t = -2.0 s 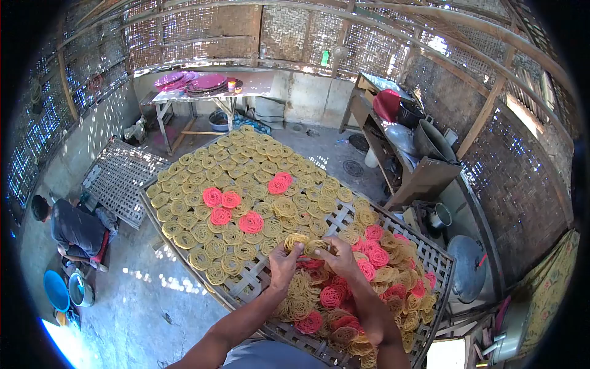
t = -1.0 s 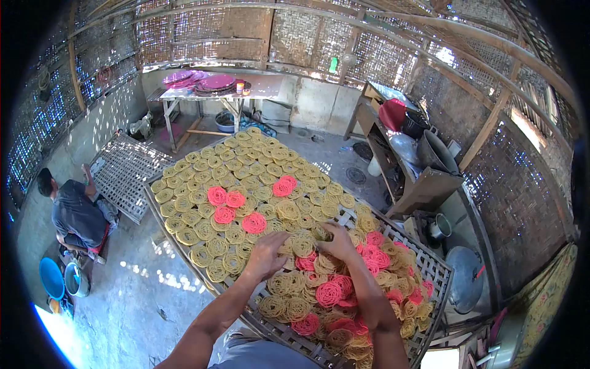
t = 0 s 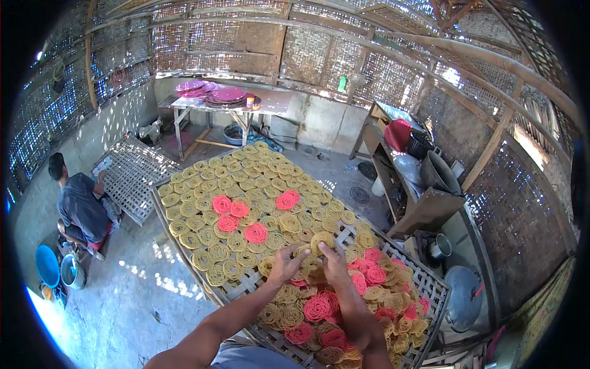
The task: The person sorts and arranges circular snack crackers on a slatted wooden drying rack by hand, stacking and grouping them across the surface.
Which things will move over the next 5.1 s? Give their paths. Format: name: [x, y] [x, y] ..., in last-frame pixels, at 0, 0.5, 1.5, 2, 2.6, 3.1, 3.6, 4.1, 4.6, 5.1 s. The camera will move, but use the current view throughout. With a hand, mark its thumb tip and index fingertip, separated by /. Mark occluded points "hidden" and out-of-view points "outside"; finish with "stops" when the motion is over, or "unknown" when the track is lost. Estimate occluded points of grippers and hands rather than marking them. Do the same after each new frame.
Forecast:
bunch of yellow crackers: [309, 258] [301, 261] [306, 270] [321, 275] [335, 259] [319, 265] [325, 274] [329, 270] [326, 270] hidden
round yellow cracker: [323, 243] [288, 236] hidden hidden hidden hidden hidden hidden hidden hidden
small cluster of yellow crackers: [366, 238] [366, 238] [366, 238] [366, 238] [366, 238] [366, 238] [365, 234] [357, 233] [341, 254] hidden
left hand: [309, 251]/[308, 248] [286, 233]/[290, 232] [303, 300]/[303, 267] [319, 301]/[318, 267] [325, 266]/[320, 253] [312, 260]/[313, 258] [324, 276]/[313, 255] [327, 281]/[316, 257] [326, 289]/[312, 251] [318, 317]/[308, 272]
right hand: [322, 245]/[319, 237] [319, 250]/[314, 248] [308, 276]/[313, 258] [322, 284]/[324, 264] [338, 256]/[347, 239] [328, 267]/[329, 253] [357, 236]/[366, 226] [347, 231]/[367, 228] [337, 251]/[346, 249] [315, 275]/[317, 259]

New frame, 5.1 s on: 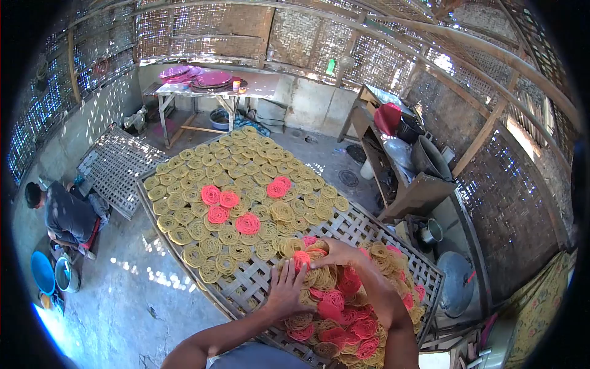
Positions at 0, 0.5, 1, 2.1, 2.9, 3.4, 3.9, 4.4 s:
bunch of yellow and pink crackers: [312, 261] [344, 254] [341, 262] [333, 274] hidden hidden hidden hidden
bunch of yellow crackers: hidden hidden hidden hidden [330, 263] [267, 256] [268, 255] hidden
left hand: [316, 309]/[304, 264] [324, 274]/[329, 250] [320, 255]/[319, 243] [240, 282]/[223, 256] [232, 275]/[231, 260] [259, 256]/[256, 249] [259, 240]/[256, 213] [259, 247]/[260, 223]
right hand: [312, 267]/[313, 248] [348, 248]/[357, 232] [359, 263]/[367, 254] [306, 312]/[320, 286] [342, 253]/[345, 251] [283, 239]/[282, 242] [317, 219]/[326, 217] [324, 194]/[338, 190]

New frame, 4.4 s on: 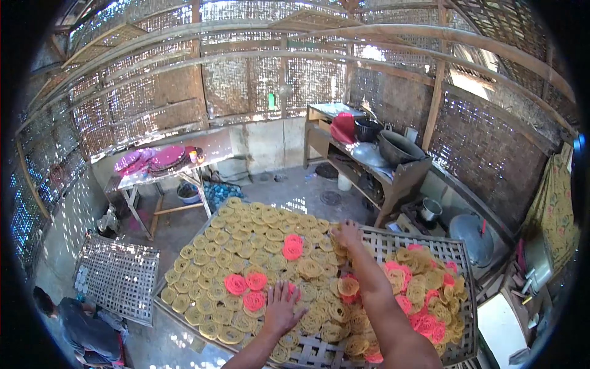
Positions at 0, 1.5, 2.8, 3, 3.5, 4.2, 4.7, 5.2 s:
bunch of yellow crackers: hidden [309, 285] [310, 266] [309, 267] [304, 274] [306, 271] [304, 280] [313, 269]
left hand: [307, 309]/[296, 288] [297, 282]/[299, 282] [308, 287]/[305, 278] [306, 288]/[299, 276] [303, 287]/[295, 273] [300, 285]/[287, 271] [295, 281]/[293, 274] [304, 287]/[281, 274]
right hand: [333, 232]/[342, 223] [311, 283]/[311, 278] [317, 245]/[324, 247] [313, 264]/[320, 260] [296, 272]/[311, 258] [299, 267]/[312, 267] [305, 267]/[306, 272] [320, 251]/[319, 257]

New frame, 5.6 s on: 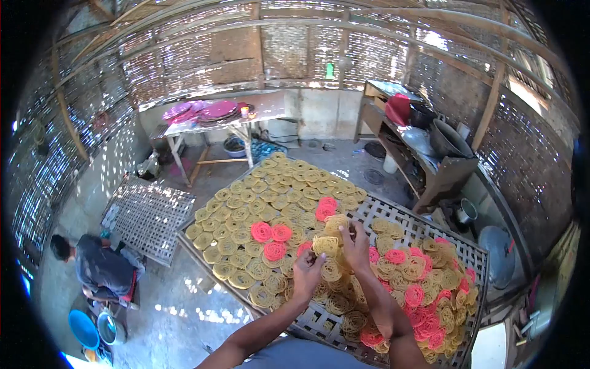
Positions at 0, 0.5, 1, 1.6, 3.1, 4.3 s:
bunch of yellow crackers: [331, 237] [325, 265] [321, 271] [344, 246] hidden hidden
left hand: [324, 254]/[322, 251] [327, 269]/[321, 270] [326, 277]/[321, 278] [344, 258]/[339, 254] [321, 234]/[314, 233] [310, 222]/[306, 206]
right hand: [340, 228]/[346, 224] [335, 252]/[334, 245] [330, 249]/[330, 244] [356, 237]/[359, 226] [343, 191]/[355, 186] [333, 227]/[335, 219]

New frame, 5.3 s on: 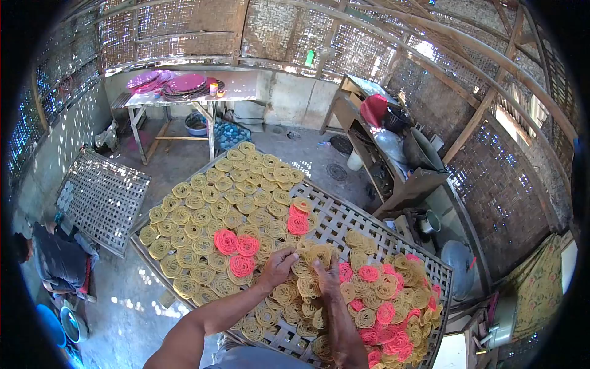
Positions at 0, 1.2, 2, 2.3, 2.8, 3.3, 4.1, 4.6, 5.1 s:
bunch of yellow crackers: [313, 256] [305, 254] [314, 263] [318, 265] [306, 257] [304, 252] [333, 257] [312, 259] [307, 263]
left hand: [297, 255]/[298, 260] [296, 250]/[291, 242] [308, 263]/[306, 249] [297, 255]/[292, 238] [293, 265]/[300, 244] [289, 251]/[297, 236] [288, 245]/[287, 236] [301, 258]/[299, 246] [298, 260]/[299, 245]
right hand: [315, 261]/[319, 250] [313, 258]/[324, 246] [333, 255]/[331, 247] [337, 256]/[349, 248] [297, 270]/[315, 245] [306, 266]/[317, 248] [342, 259]/[342, 248] [329, 256]/[332, 246] [303, 273]/[317, 251]

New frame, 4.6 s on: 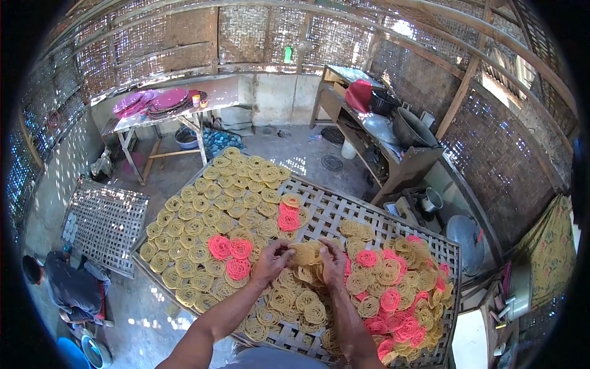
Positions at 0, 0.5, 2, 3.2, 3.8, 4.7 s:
bunch of yellow crackers: [306, 254] [301, 258] [310, 254] [320, 255] [304, 258] [317, 256]
left hand: [294, 253]/[291, 242] [292, 257]/[291, 241] [299, 257]/[297, 249] [304, 268]/[304, 258] [299, 259]/[300, 248] [309, 277]/[296, 238]
right hand: [322, 249]/[325, 238] [298, 268]/[308, 245] [306, 273]/[320, 244] [330, 253]/[333, 240] [311, 260]/[315, 249] [337, 250]/[368, 234]

